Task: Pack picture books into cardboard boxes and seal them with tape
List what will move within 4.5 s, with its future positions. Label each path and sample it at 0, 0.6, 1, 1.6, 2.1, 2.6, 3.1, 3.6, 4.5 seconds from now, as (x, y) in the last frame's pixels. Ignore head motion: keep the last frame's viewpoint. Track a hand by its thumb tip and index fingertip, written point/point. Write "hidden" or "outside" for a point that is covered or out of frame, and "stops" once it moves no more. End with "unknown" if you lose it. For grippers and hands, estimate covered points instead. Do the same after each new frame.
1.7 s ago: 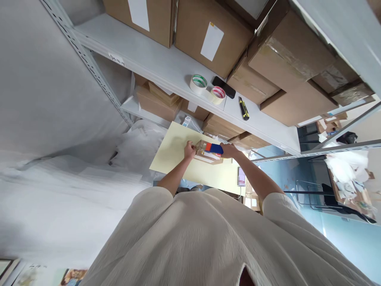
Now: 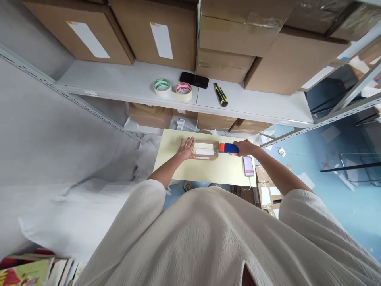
orange and blue tape dispenser: (228, 148) (230, 150) (223, 150) (227, 152) (228, 156) (232, 159) (232, 159) (227, 157) (227, 150)
small flat cardboard box: (204, 150) (205, 148) (205, 148) (204, 149) (204, 149) (203, 150) (196, 158) (197, 151) (200, 151)
left hand: (196, 158)/(196, 140) (196, 158)/(194, 140) (196, 157)/(194, 139) (196, 157)/(194, 140) (197, 157)/(195, 140) (190, 159)/(186, 146) (184, 154)/(183, 144) (196, 159)/(199, 153) (198, 160)/(200, 152)
right hand: (236, 155)/(235, 148) (238, 157)/(234, 149) (228, 157)/(224, 149) (226, 157)/(230, 153) (229, 161)/(229, 158) (217, 160)/(216, 151) (213, 156)/(213, 149) (228, 165)/(226, 160) (228, 156)/(230, 152)

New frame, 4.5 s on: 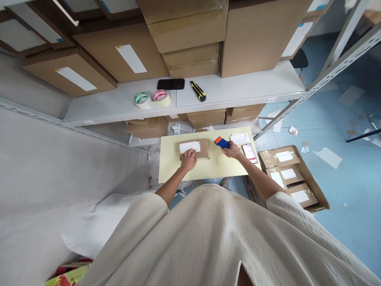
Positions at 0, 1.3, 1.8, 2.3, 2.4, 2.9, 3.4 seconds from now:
orange and blue tape dispenser: (222, 143) (211, 151) (225, 163) (222, 165) (220, 165) (215, 165) (215, 165)
left hand: (196, 158)/(197, 151) (191, 144)/(186, 138) unknown
right hand: (224, 149)/(227, 144) (212, 159)/(218, 154) (224, 171)/(228, 167) (219, 172)/(224, 170) (217, 172)/(222, 170) (212, 172)/(216, 170) (211, 172)/(215, 170)

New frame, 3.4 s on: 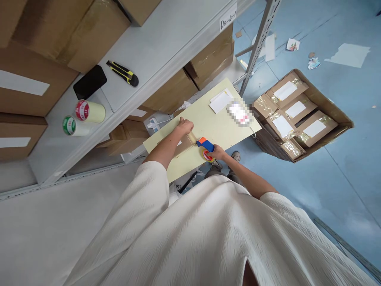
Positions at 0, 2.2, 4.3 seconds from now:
small flat cardboard box: (182, 141) (180, 134) (183, 132)
left hand: (191, 134)/(193, 131) (192, 143)/(189, 127) (199, 138)/(186, 123)
right hand: (206, 155)/(209, 150) (215, 153)/(215, 150) unknown

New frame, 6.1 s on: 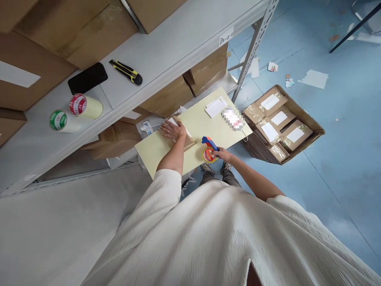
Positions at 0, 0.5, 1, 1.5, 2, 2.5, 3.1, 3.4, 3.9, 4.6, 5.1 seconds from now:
orange and blue tape dispenser: (210, 149) (210, 151) (206, 154) (212, 154) (206, 149) (203, 152) (217, 139) (214, 123) (187, 63) (173, 41) (178, 35)
small flat cardboard box: (179, 133) (178, 135) (178, 137) (178, 135) (180, 135) (180, 135) (178, 137) (176, 144) (171, 151) stops
left hand: (178, 121)/(165, 120) (192, 145)/(186, 130) (194, 142)/(187, 128) (195, 139)/(187, 126) (196, 136)/(187, 124) (194, 135)/(186, 124) (194, 138)/(191, 129) (190, 151)/(192, 142) (183, 156)/(185, 144) (187, 156)/(188, 146) (164, 160)/(156, 153)
right hand: (210, 154)/(212, 153) (210, 157)/(212, 154) (206, 163)/(207, 157) (212, 161)/(212, 158) (210, 154)/(209, 149) (208, 152)/(205, 147) (216, 140)/(220, 139) (216, 123)/(219, 123) (194, 71)/(194, 54) (184, 45)/(173, 23) (178, 137)/(177, 132)

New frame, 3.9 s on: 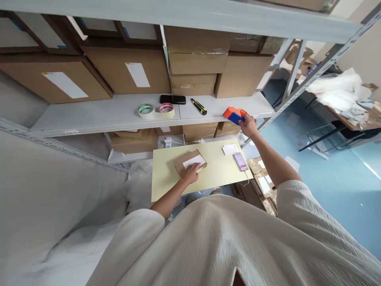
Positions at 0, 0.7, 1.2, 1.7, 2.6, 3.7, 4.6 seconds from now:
orange and blue tape dispenser: (235, 116) (230, 105) (233, 104) stops
left hand: (195, 173)/(202, 164) (200, 174)/(203, 166) (179, 170)/(175, 162) (181, 162)/(175, 155) (186, 163)/(179, 163) (216, 155)/(217, 149) (223, 161)/(223, 158)
right hand: (238, 121)/(239, 114) (235, 109)/(233, 100) (203, 154)/(201, 151) (201, 153)/(203, 149) (200, 160)/(206, 161) (234, 154)/(232, 154) (230, 152)/(227, 151)

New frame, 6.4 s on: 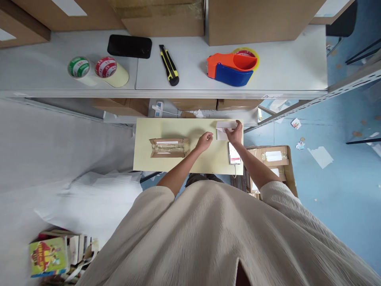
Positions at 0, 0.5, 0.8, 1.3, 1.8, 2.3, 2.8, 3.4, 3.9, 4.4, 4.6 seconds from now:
white shipping label: (226, 130) (219, 131) (212, 134) (209, 136) (209, 137) (205, 137) (203, 134) (171, 150) (140, 157) (125, 160) (125, 162)
left hand: (211, 138)/(214, 135) (218, 126)/(217, 129) (206, 131)/(207, 133) (201, 132)/(202, 135) (200, 134)/(202, 136) (196, 137)/(198, 138) (196, 133)/(197, 132) (173, 148)/(178, 142) (143, 155)/(150, 150) (128, 157)/(136, 153) (126, 158)/(134, 154)
right hand: (227, 130)/(234, 119) (221, 133)/(221, 121) (220, 135)/(218, 129) (218, 138)/(217, 129) (218, 142)/(217, 130) (219, 140)/(217, 130) (218, 138)/(219, 129) (168, 152)/(175, 148) (139, 158)/(148, 156) (127, 161)/(134, 158) (125, 161)/(132, 157)

